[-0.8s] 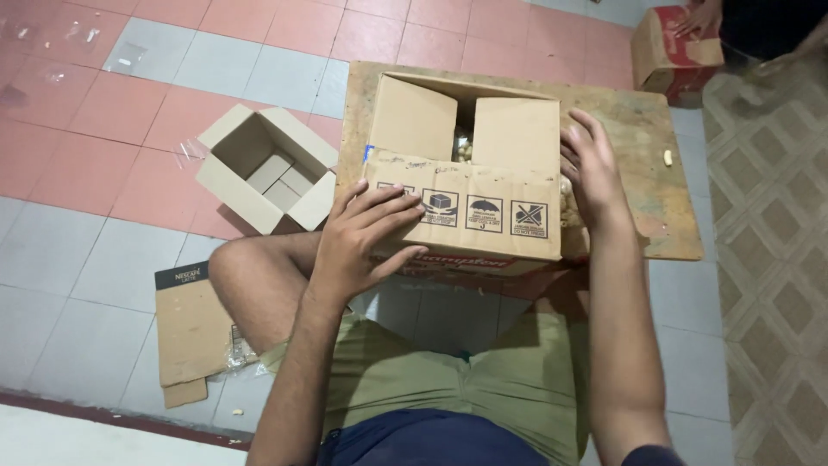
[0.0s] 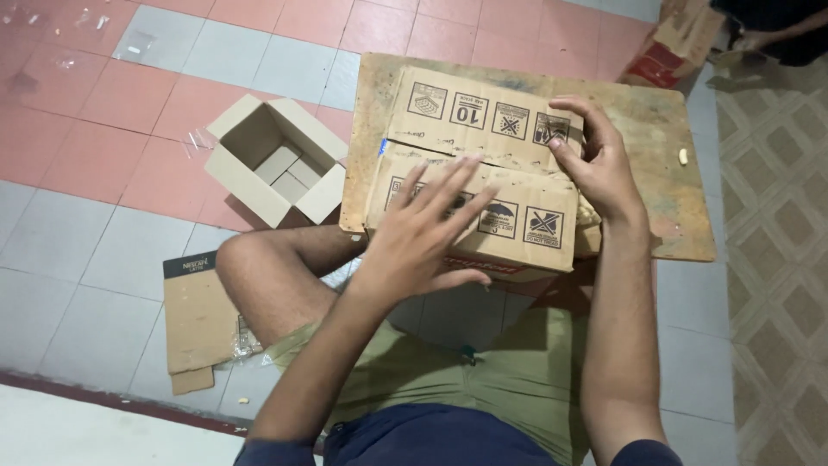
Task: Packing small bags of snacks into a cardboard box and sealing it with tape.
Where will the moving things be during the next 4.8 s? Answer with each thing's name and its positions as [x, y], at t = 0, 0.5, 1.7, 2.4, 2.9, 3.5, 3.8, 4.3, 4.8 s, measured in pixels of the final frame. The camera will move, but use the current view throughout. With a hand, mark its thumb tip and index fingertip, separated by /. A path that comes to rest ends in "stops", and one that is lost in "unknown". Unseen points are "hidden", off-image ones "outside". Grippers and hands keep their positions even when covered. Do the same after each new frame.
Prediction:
roll of clear packing tape: hidden [605, 176] [492, 130] [505, 138] [497, 165] [494, 212] [624, 216] [641, 237] [518, 191]
small scrap of clear tape: hidden hidden hidden [374, 113] [436, 141] [477, 146] [620, 148] hidden hidden
left hand: [496, 286]/[499, 186] [496, 278]/[481, 157] [491, 194]/[467, 106] [380, 113]/[380, 110] [437, 151]/[447, 136] [475, 157]/[470, 142] [483, 159]/[479, 127] [490, 174]/[478, 152] [505, 236]/[501, 117]
right hand: [547, 151]/[551, 106] [580, 216]/[583, 183] [525, 154]/[507, 106] [495, 176]/[503, 130] [509, 206]/[520, 148] [495, 180]/[480, 151] [650, 174]/[626, 162] [642, 199]/[639, 185] [578, 120]/[527, 124]

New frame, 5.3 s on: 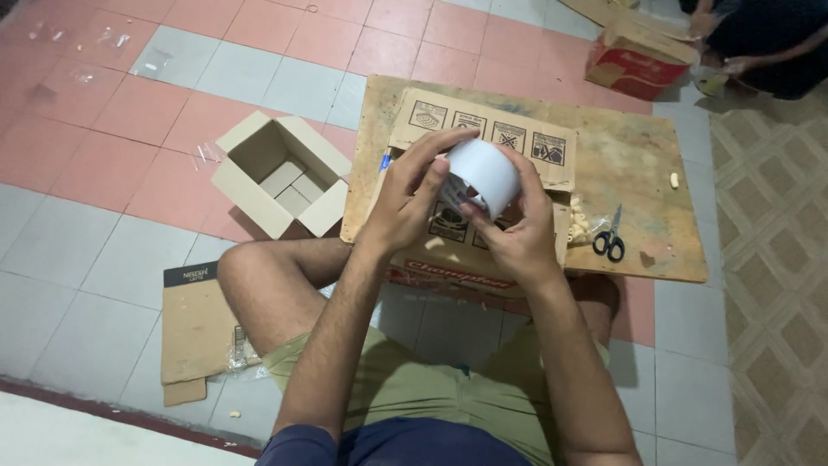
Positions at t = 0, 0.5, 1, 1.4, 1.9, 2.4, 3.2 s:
roll of clear packing tape: [479, 179] [462, 197] [480, 182] [475, 171] [486, 186] [447, 190] [441, 180]
left hand: [443, 160]/[476, 132] [480, 218]/[487, 158] [476, 231]/[462, 144] [462, 215]/[438, 148] [449, 202]/[444, 160] [467, 238]/[445, 160] [470, 234]/[447, 159]
right hand: [462, 208]/[500, 145] [477, 209]/[491, 152] [515, 171]/[495, 143] [492, 203]/[502, 132] [538, 201]/[510, 137] [498, 178]/[493, 148] [477, 187]/[479, 187]

